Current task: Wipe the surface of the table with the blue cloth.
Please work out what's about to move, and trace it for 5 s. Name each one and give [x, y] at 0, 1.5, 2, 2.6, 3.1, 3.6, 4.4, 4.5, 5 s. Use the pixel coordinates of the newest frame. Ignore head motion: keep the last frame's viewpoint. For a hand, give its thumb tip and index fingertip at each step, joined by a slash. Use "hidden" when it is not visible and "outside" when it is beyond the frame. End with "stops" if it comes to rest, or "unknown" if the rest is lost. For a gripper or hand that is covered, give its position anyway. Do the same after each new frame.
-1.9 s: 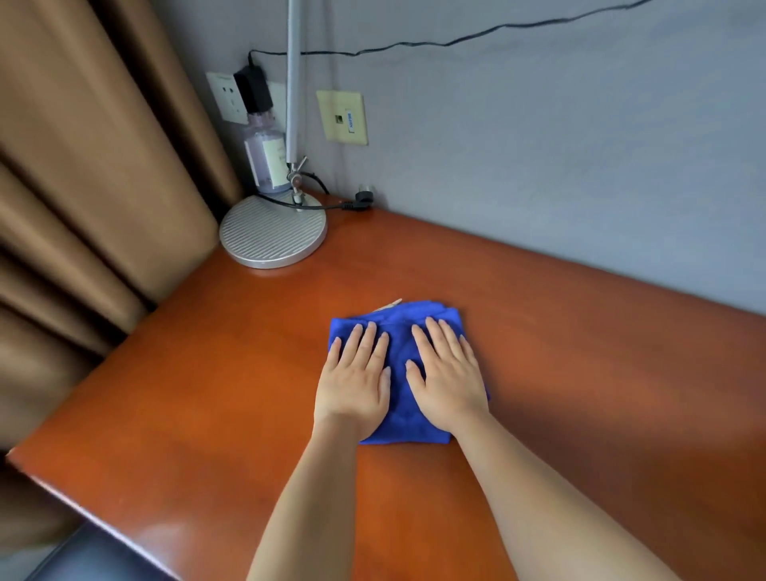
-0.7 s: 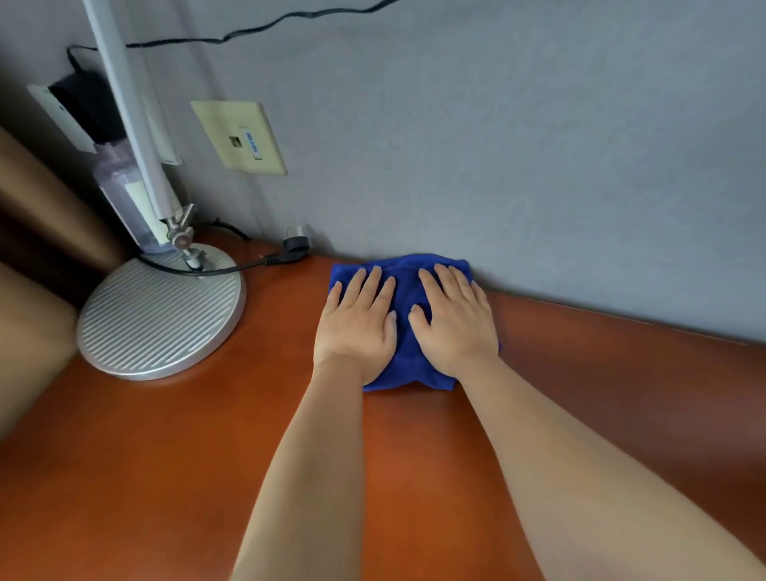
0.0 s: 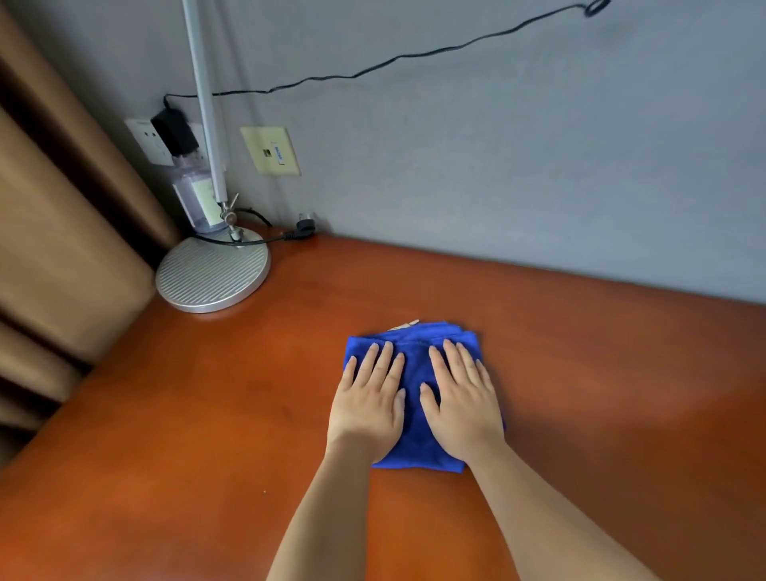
blue cloth: [416, 395] [420, 334] [449, 409] [459, 297] [481, 334] [525, 410] [536, 298] [541, 311] [571, 444]
left hand: [402, 387]/[400, 345] [408, 323]/[405, 292] [441, 401]/[436, 355] [450, 285]/[448, 259] [471, 322]/[466, 292] [524, 399]/[514, 354] [530, 285]/[527, 259] [534, 298]/[530, 270] [570, 439]/[556, 386]
right hand: [426, 387]/[435, 365] [429, 322]/[435, 295] [460, 401]/[468, 374] [467, 283]/[474, 257] [491, 320]/[497, 293] [539, 398]/[543, 365] [547, 285]/[559, 260] [552, 297]/[562, 270] [590, 435]/[589, 390]

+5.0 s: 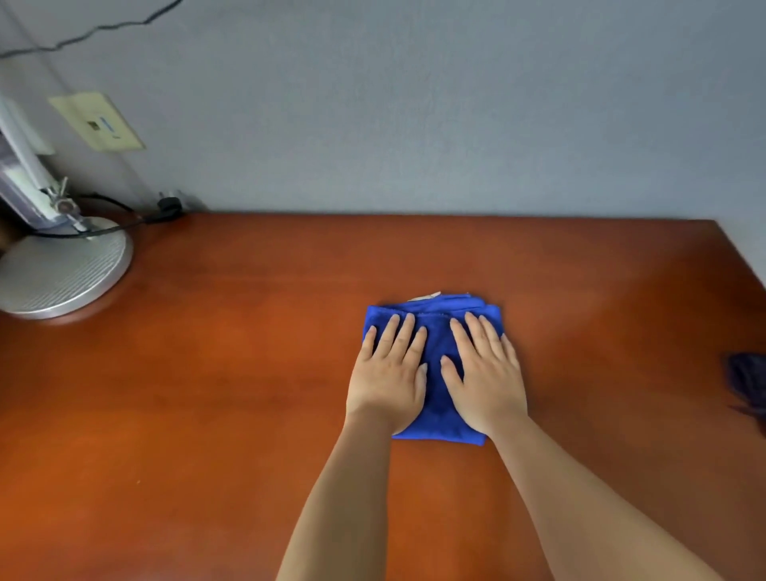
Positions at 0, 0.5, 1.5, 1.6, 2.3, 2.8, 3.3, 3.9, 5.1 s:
blue cloth: [436, 368] [444, 313] [448, 344] [443, 376] [438, 328] [433, 249] [389, 353] [345, 415] [255, 530]
left hand: [426, 362]/[423, 319] [438, 299]/[437, 267] [440, 335]/[436, 297] [437, 369]/[431, 327] [431, 312]/[433, 279] [426, 237]/[427, 211] [377, 342]/[373, 304] [327, 413]/[329, 359] [221, 563]/[223, 474]
right hand: [448, 356]/[455, 317] [452, 298]/[462, 268] [459, 331]/[470, 295] [455, 362]/[466, 324] [450, 313]/[459, 283] [443, 235]/[452, 210] [396, 341]/[406, 311] [352, 403]/[366, 366] [257, 517]/[273, 451]

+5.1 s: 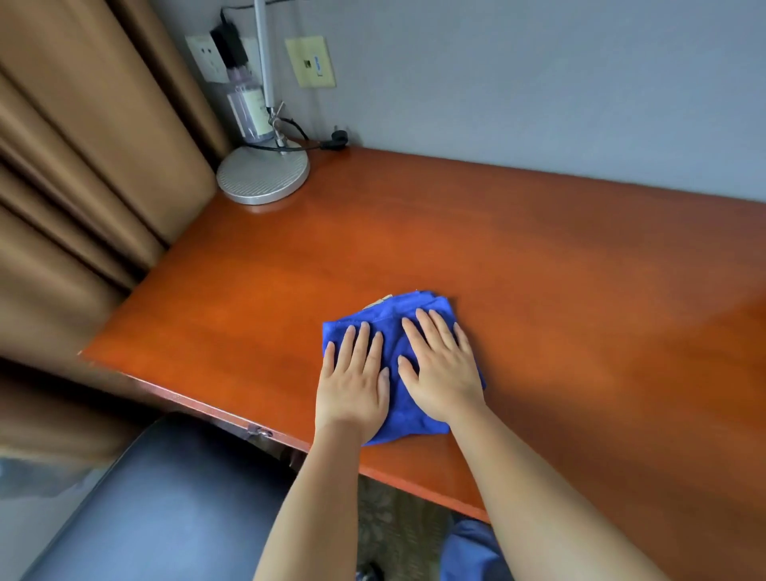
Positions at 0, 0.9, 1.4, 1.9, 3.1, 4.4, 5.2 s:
blue cloth: [396, 365] [578, 356] [639, 265] [726, 283] [669, 452] outside outside
left hand: [382, 367]/[376, 324] [579, 347]/[570, 307] [637, 252]/[637, 225] [722, 267]/[733, 241] [673, 442]/[659, 387] outside outside
right hand: [402, 354]/[408, 324] [596, 347]/[596, 314] [655, 256]/[667, 231] [745, 278]/outside [699, 451]/[692, 401] outside outside

